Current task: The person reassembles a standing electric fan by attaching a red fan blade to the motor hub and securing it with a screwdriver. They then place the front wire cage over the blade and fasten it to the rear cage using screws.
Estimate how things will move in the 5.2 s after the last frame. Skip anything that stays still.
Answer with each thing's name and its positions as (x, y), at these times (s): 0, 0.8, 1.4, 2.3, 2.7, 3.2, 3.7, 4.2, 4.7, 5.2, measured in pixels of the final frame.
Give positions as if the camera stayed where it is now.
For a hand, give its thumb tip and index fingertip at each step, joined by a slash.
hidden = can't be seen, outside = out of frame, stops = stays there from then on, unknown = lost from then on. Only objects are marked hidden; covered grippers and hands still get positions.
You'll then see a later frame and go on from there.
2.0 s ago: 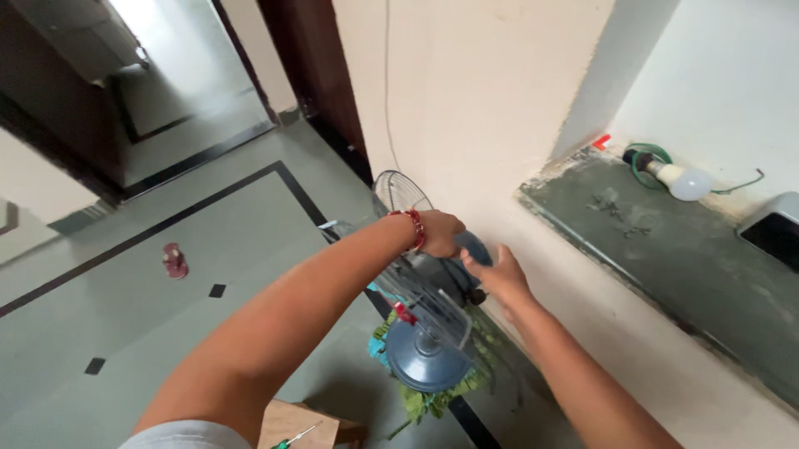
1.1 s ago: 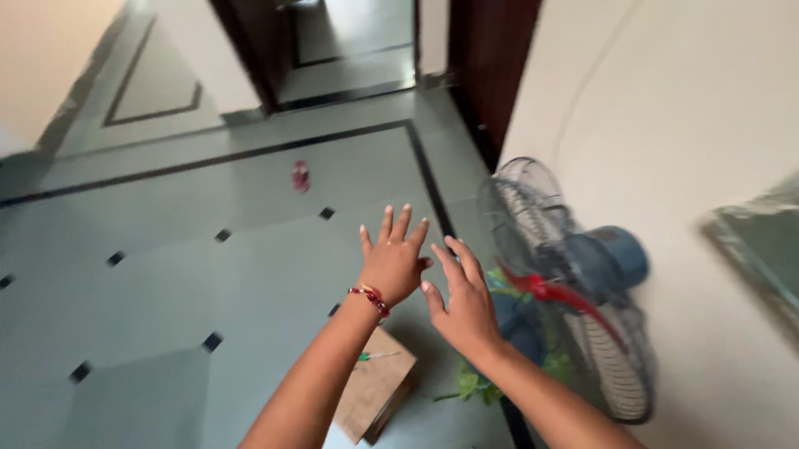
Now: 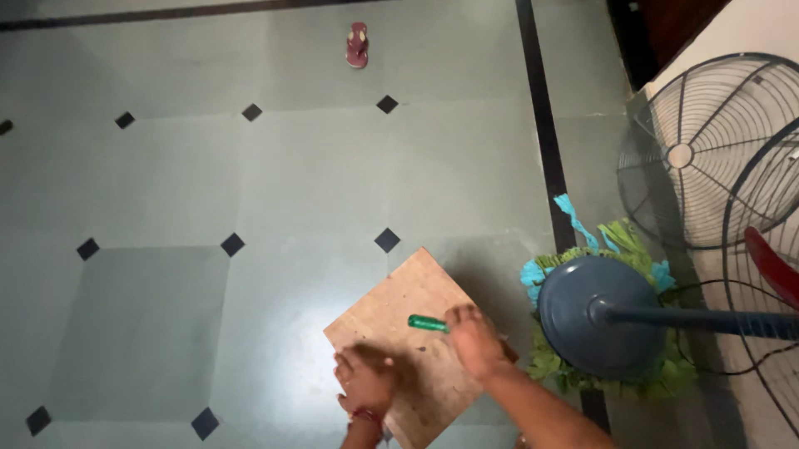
green-handled screwdriver: (442, 327) (503, 325) (525, 295) hidden outside outside outside outside outside hidden
square wooden stool: (415, 347) (435, 329) (461, 327) hidden hidden hidden hidden hidden hidden hidden
front wire fan cage: (699, 153) (699, 153) (699, 153) (699, 153) (699, 153) (699, 153) (699, 153) (699, 153) (699, 153) (727, 132)
left hand: (392, 364)/(345, 349) (404, 318)/(372, 299) (467, 291)/(457, 223) unknown
right hand: (462, 329)/(454, 317) (508, 331)/(511, 320) (542, 313)/(541, 294) unknown

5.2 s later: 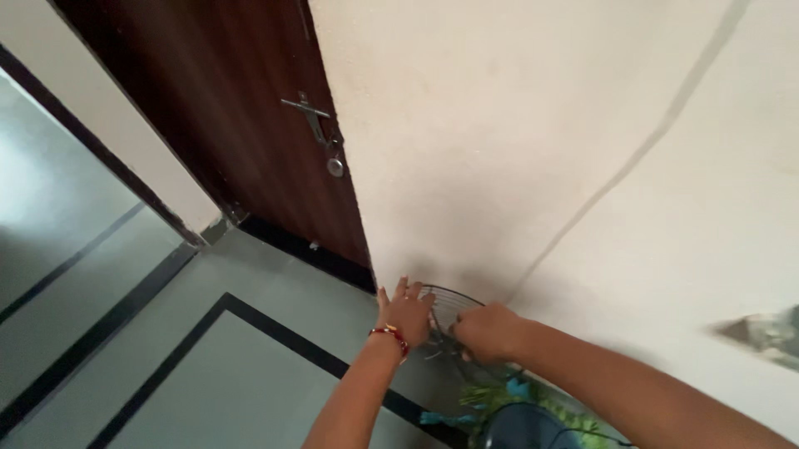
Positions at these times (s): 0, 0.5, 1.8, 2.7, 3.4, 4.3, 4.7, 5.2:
front wire fan cage: (447, 327) (450, 330) (451, 335) (446, 340) (419, 354) (406, 312) (432, 281) (527, 290)
left hand: (428, 317)/(431, 291) (413, 311)/(420, 291) (421, 313)/(426, 289) (419, 323)/(425, 295) (394, 333)/(399, 312) (385, 230)/(392, 240) (359, 98)/(369, 123) outside
right hand: (467, 357)/(460, 335) (464, 326)/(467, 311) (458, 327)/(476, 311) (463, 340)/(479, 319) (444, 350)/(441, 345) (424, 290)/(422, 279) (575, 383)/(708, 292) outside

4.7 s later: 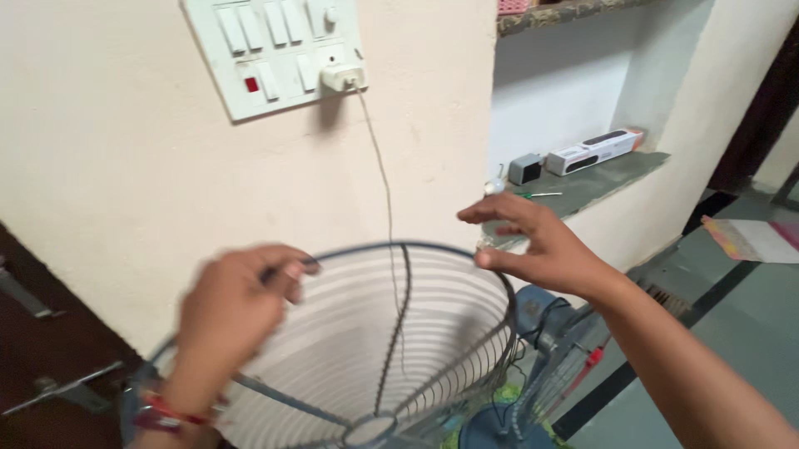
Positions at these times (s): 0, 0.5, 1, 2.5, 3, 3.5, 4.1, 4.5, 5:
front wire fan cage: (365, 374) (453, 306) (538, 304) (618, 266) (588, 283) (567, 292) (599, 318) (594, 321) (580, 320)
left hand: (301, 264)/(309, 275) (271, 175)/(287, 178) (350, 204)/(358, 203) (539, 282)/(535, 277) (495, 319)/(493, 310) (491, 325)/(485, 313) (545, 337)/(539, 327) (562, 338)/(558, 327) (558, 334)/(551, 327)
right hand: (478, 260)/(467, 216) (585, 207)/(566, 194) (644, 178)/(623, 166) (650, 192)/(635, 183) (608, 232)/(596, 222) (598, 245)/(589, 235) (624, 240)/(611, 240) (614, 242)/(606, 246) (599, 254)/(594, 254)

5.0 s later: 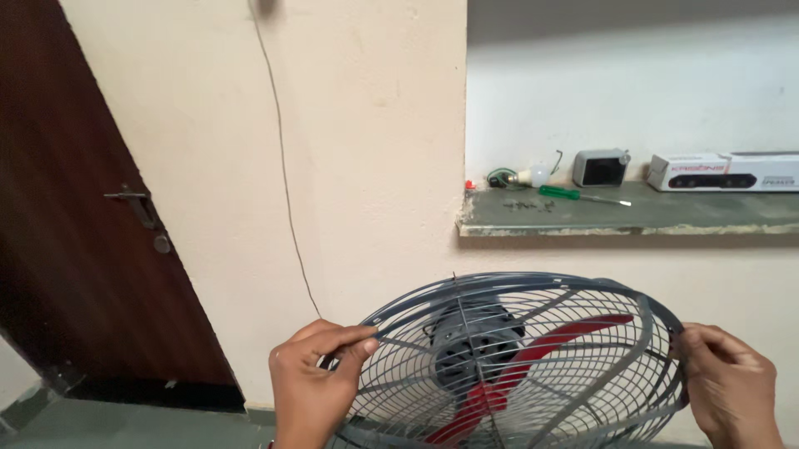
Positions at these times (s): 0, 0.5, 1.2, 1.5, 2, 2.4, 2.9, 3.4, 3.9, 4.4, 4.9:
front wire fan cage: (514, 387) (520, 389) (518, 377) (517, 376) (515, 382) (509, 387) (504, 380) (507, 378) (496, 392) (489, 408) (489, 406)
left hand: (373, 338)/(371, 324) (363, 348)/(365, 334) (368, 346)/(358, 333) (369, 350)/(362, 330) (373, 339)/(368, 326) (371, 337)/(367, 325) (351, 359)/(353, 339) (357, 331)/(359, 317) (354, 338)/(368, 305) (353, 338)/(366, 312) (349, 330)/(363, 313)
right hand: (688, 334)/(682, 331) (688, 346)/(686, 337) (698, 345)/(704, 337) (692, 340)/(698, 332) (679, 340)/(681, 321) (685, 349)/(685, 332) (670, 350)/(676, 338) (682, 345)/(681, 327) (690, 331)/(683, 317) (585, 305)/(579, 280) (605, 300)/(598, 293)

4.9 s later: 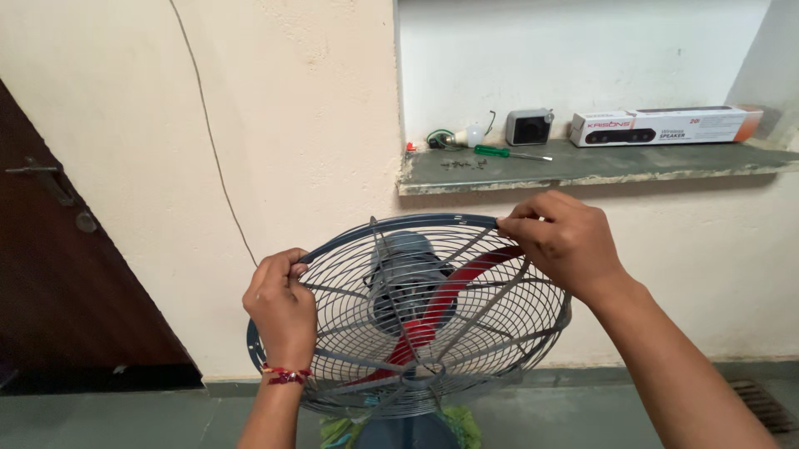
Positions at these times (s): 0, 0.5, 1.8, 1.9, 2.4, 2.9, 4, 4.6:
front wire fan cage: (415, 327) (411, 328) (407, 324) (407, 324) (413, 323) (448, 339) (442, 340) (449, 319)
left hand: (289, 275)/(301, 258) (289, 276)/(301, 257) (290, 272)/(302, 255) (291, 272)/(302, 254) (292, 276)/(303, 243) (299, 268)/(299, 248) (385, 242)/(374, 245) (346, 229)/(330, 225)
right hand: (509, 231)/(503, 225) (484, 255)/(486, 223) (498, 272)/(488, 258) (498, 274)/(487, 259) (497, 271)/(496, 260) (499, 272)/(498, 259) (494, 276)/(497, 260) (501, 289)/(501, 266)

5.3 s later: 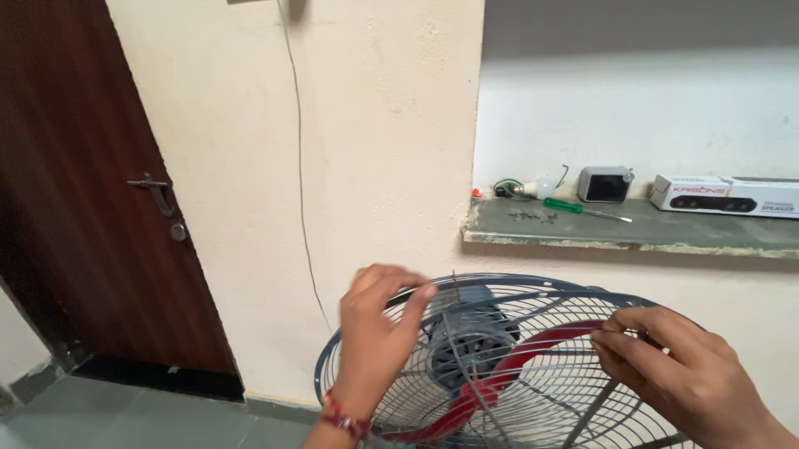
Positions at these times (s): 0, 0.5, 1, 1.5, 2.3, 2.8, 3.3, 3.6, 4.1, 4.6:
front wire fan cage: (531, 399) (507, 390) (490, 392) (488, 395) (481, 394) (496, 392) (492, 395) (491, 393) (495, 404) (497, 390)
left hand: (429, 291)/(422, 286) (365, 341)/(362, 341) (362, 321)/(355, 313) (364, 324)/(355, 313) (357, 319)/(362, 312) (353, 317)/(361, 310) (355, 320)/(360, 311) (355, 320)/(358, 308) (530, 294)/(519, 289) (520, 293)/(529, 294)
right hand: (602, 361)/(610, 341) (595, 336)/(606, 320) (578, 344)/(585, 329) (578, 344)/(583, 329) (576, 342)/(578, 329) (597, 328)/(600, 310) (564, 295)/(559, 285) stops

